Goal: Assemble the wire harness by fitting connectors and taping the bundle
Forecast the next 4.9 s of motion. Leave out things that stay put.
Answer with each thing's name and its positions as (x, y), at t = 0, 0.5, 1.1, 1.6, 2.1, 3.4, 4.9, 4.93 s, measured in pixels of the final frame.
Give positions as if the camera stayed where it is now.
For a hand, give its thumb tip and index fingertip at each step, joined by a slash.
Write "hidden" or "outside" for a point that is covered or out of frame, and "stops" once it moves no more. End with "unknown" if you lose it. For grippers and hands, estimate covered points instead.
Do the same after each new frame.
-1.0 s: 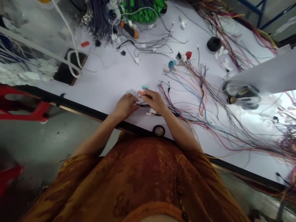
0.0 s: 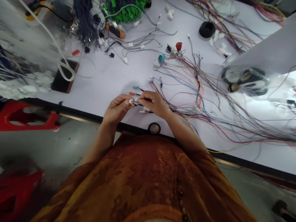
black tape roll: (154, 129) (154, 129) (154, 129) (154, 129) (154, 129) (142, 94) (142, 91) (141, 90)
multicolored wire harness with black taped branches: (168, 109) (168, 110) (168, 110) (166, 111) (170, 112) (159, 112) (160, 110) (161, 110)
left hand: (131, 100)/(131, 100) (130, 99)/(132, 100) (135, 103)/(135, 103) (132, 103)/(132, 104) (131, 96)/(132, 96) (125, 98)/(128, 98) (138, 95)/(135, 99) (138, 94)/(135, 99)
right hand: (138, 100)/(139, 104) (137, 101)/(140, 106) (139, 104)/(141, 110) (140, 106)/(142, 111) (149, 107)/(149, 111) (142, 88)/(144, 86) (153, 97)/(155, 101) (155, 99)/(157, 102)

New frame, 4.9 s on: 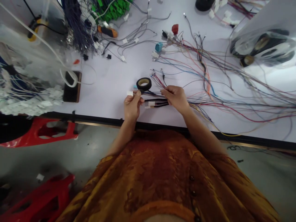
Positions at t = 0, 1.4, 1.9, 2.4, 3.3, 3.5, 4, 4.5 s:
black tape roll: (144, 84) (149, 92) (166, 90) (158, 106) (157, 86) (156, 87) (157, 85) (158, 84)
multicolored wire harness with black taped branches: (167, 101) (177, 102) (176, 103) (177, 102) (173, 95) stops
left hand: (141, 89)/(139, 95) (134, 84)/(141, 89) (147, 90)/(150, 88) (150, 104)/(152, 107) (156, 80)/(156, 81) (155, 82)/(156, 81) (155, 81)/(155, 84) (155, 83)/(155, 85)
right hand: (159, 90)/(162, 94) (154, 106)/(153, 98) (168, 86)/(167, 84) (162, 111)/(156, 109) (162, 85)/(164, 87) (162, 86)/(163, 88) (160, 87)/(161, 91) (159, 82)/(163, 83)

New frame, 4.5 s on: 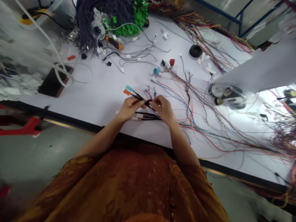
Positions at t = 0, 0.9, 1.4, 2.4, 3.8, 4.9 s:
black tape roll: (148, 103) (146, 104) (158, 109) (172, 113) (161, 115) (160, 118)
multicolored wire harness with black taped branches: (160, 115) (162, 115) (162, 115) (166, 116) stops
left hand: (146, 101)/(145, 102) (145, 97)/(145, 100) (144, 99)/(144, 103) (163, 104)/(160, 102) (159, 103)/(156, 103) (171, 108)/(166, 109)
right hand: (150, 101)/(153, 103) (145, 122)/(141, 117) (158, 112)/(157, 104) (173, 112)/(174, 105) (159, 127)/(158, 119) (158, 126)/(160, 117)

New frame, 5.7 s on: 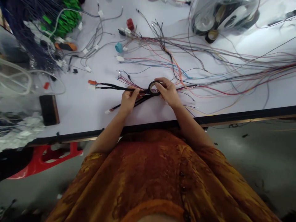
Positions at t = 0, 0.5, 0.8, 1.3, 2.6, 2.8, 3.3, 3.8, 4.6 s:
black tape roll: (155, 88) (150, 98) (153, 91) (153, 85) (154, 84) (158, 87) (163, 97) (175, 86) (196, 70)
multicolored wire harness with black taped branches: (150, 93) (151, 92) (154, 93) (153, 93) (158, 96) (155, 94) (153, 93) (153, 97) (155, 99)
left hand: (140, 88)/(140, 90) (150, 83)/(146, 87) (155, 84)/(152, 88) (150, 99)/(149, 102) (155, 97)/(157, 99) (152, 94)/(151, 98) (153, 94)/(154, 94) (153, 95)/(153, 98) (157, 97)/(152, 100)
right hand: (156, 83)/(154, 80) (149, 103)/(150, 91) (152, 97)/(150, 90) (154, 84)/(154, 81) (159, 95)/(159, 87) (155, 95)/(156, 91) (159, 99)/(157, 94) (159, 98)/(158, 102) (164, 102)/(165, 102)

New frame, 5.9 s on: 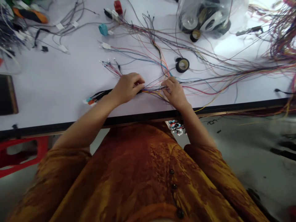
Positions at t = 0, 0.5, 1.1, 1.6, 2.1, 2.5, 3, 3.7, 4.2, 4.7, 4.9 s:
left hand: (143, 87)/(143, 87) (149, 85)/(148, 85) (147, 81)/(147, 82) (147, 80)/(146, 82) (148, 80)/(146, 82) (150, 81)/(146, 81) (150, 78)/(148, 80) (154, 86)/(153, 86) (153, 86)/(153, 86) (152, 84)/(151, 84) (153, 85)/(152, 84)
right hand: (161, 87)/(160, 86) (163, 88)/(160, 85) (158, 85)/(158, 88) (156, 86)/(155, 87) (153, 75)/(152, 77) (158, 87)/(157, 90) (158, 84)/(156, 81) (168, 87)/(166, 84) (179, 85)/(171, 81) (177, 79)/(171, 79) (171, 83)/(172, 88)

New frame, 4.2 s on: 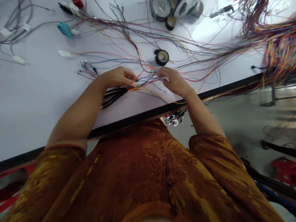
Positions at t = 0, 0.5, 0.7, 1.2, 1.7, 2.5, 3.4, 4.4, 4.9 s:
multicolored wire harness with black taped branches: (129, 89) (128, 89) (127, 89) (128, 89) (128, 89) (127, 90) (127, 92) (125, 96) (127, 96)
left hand: (137, 86)/(137, 85) (136, 84)/(135, 84) (137, 84)/(135, 83) (135, 84)/(133, 85) (134, 82)/(133, 83) (107, 70)/(113, 77) unknown
right hand: (164, 79)/(155, 77) (159, 74)/(154, 75) (154, 80)/(156, 84) (148, 82)/(148, 82) (145, 79)/(147, 79) (146, 83)/(144, 80) (126, 93)/(125, 92) (129, 96)/(125, 95) (126, 90)/(121, 90)

